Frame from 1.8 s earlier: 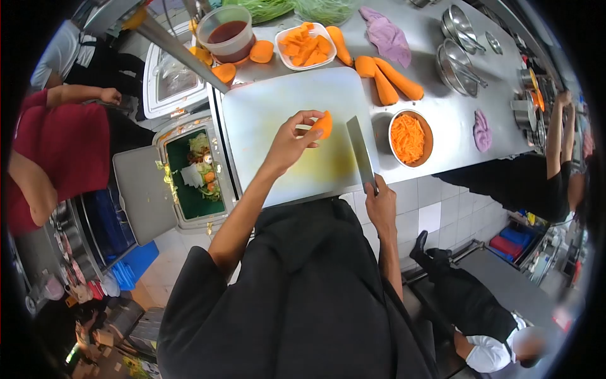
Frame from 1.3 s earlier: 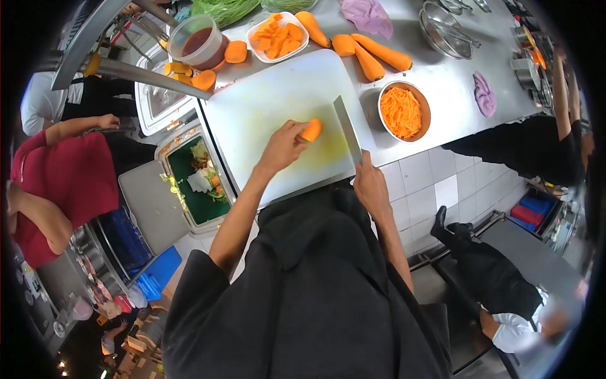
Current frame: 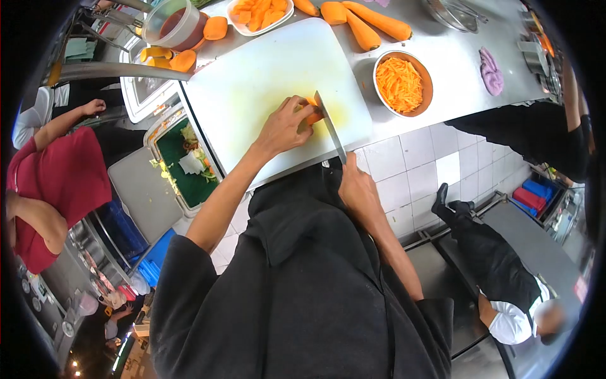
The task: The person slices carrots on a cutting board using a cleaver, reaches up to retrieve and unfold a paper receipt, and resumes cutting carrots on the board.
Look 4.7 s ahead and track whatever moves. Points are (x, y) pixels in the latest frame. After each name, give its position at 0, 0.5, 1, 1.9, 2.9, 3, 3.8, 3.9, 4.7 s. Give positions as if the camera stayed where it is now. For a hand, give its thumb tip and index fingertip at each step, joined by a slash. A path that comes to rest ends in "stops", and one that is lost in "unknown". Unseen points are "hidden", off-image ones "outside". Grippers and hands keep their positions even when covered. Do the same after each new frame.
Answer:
steel cleaver: (329, 124) (331, 127) (328, 123) (334, 104) (323, 109) stops
carrot chunk: (312, 110) (312, 112) (311, 111) (300, 110) (305, 114) stops
left hand: (309, 124)/(314, 109) (310, 125)/(314, 109) (310, 125)/(314, 107) (309, 117)/(311, 93) (300, 111)/(299, 100) stops
right hand: (347, 169)/(348, 158) (347, 170)/(351, 165) (347, 169)/(350, 160) (346, 157)/(354, 130) (335, 159)/(340, 138) stops

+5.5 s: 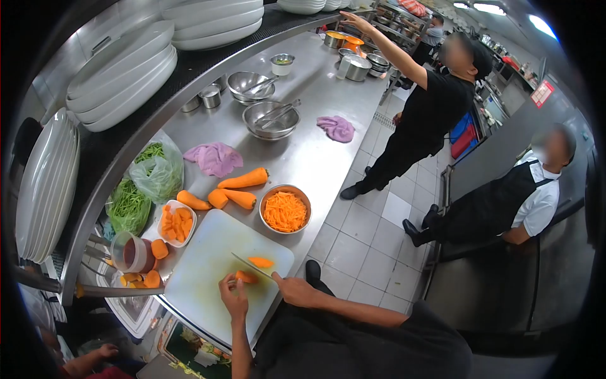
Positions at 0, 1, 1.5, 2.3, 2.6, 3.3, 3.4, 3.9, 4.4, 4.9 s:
steel cleaver: (252, 265) (249, 263) (225, 267) (220, 263) (220, 264) (226, 265) stops
carrot chunk: (245, 277) (244, 278) (202, 278) (210, 278) stops
paper receipts on a spike holder: hidden hidden hidden hidden hidden outside outside outside outside (345, 21)
left hand: (238, 280)/(232, 274) (248, 279)/(235, 272) (201, 277)/(193, 274) (206, 277)/(199, 274) (205, 276)/(196, 274) (203, 291)/(197, 294) (219, 295)/(214, 299) (222, 282)/(217, 284) (222, 238)/(215, 238) (284, 29)/(308, 24)
right hand: (285, 290)/(278, 276) (279, 285)/(272, 273) (249, 288)/(236, 274) (240, 282)/(233, 269) (242, 285)/(234, 273) outside outside outside outside (323, 8)/(323, 5)

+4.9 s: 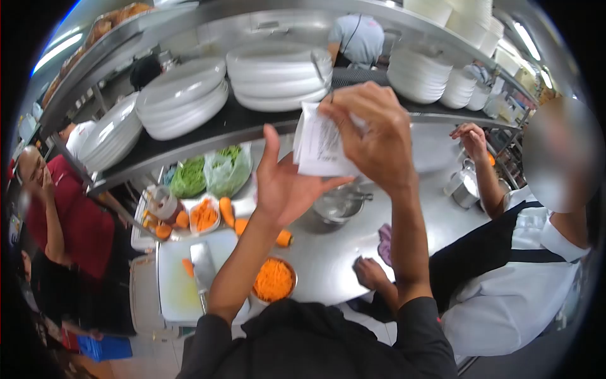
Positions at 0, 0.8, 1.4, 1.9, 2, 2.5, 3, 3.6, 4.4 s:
paper receipts on a spike holder: (324, 140) (262, 190) (168, 244) (127, 255) (124, 255) (113, 251) (115, 242) (118, 237) (118, 244)
left hand: (264, 128)/(324, 123) (248, 187)/(261, 174) (161, 246)/(166, 233) (115, 245)/(129, 236) (113, 244)/(127, 235) (108, 238)/(119, 230) (113, 229)/(123, 221) (111, 231)/(119, 224) (114, 233)/(121, 229)
right hand: (330, 106)/(332, 99) (272, 235)/(277, 219) (169, 279)/(172, 275) (131, 278)/(122, 277) (129, 277)/(119, 276) (120, 250)/(112, 251) (121, 240)/(110, 233) (121, 252)/(115, 250) (124, 248)/(114, 240)

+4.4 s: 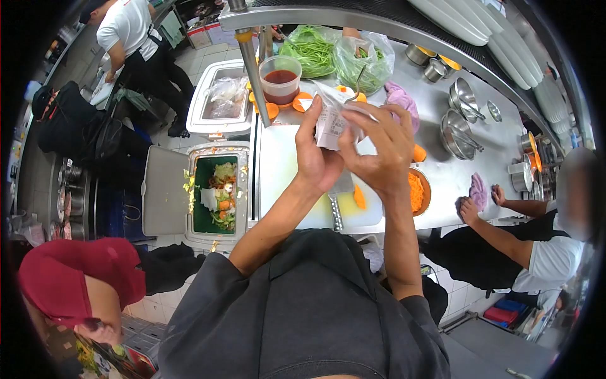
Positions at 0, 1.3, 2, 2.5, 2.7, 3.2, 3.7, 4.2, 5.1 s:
paper receipts on a spike holder: (336, 117) (342, 115) (343, 116) (344, 125) (341, 124) (369, 156) (410, 168) (574, 127) hidden
left hand: (315, 97)/(342, 94) (330, 98)/(344, 89) (324, 102)/(344, 88) (326, 107)/(350, 96) (322, 110)/(347, 97) (344, 130)/(370, 127) (411, 155)/(420, 153) (467, 160)/(464, 142) (309, 165)/(303, 161)
right hand: (347, 128)/(347, 111) (347, 125)/(367, 99) (386, 122)/(386, 109) (386, 132)/(388, 119) (363, 149)/(369, 134) (384, 169)/(398, 159) (419, 179)/(420, 176) (580, 136)/(577, 139) (454, 149)/(462, 135)

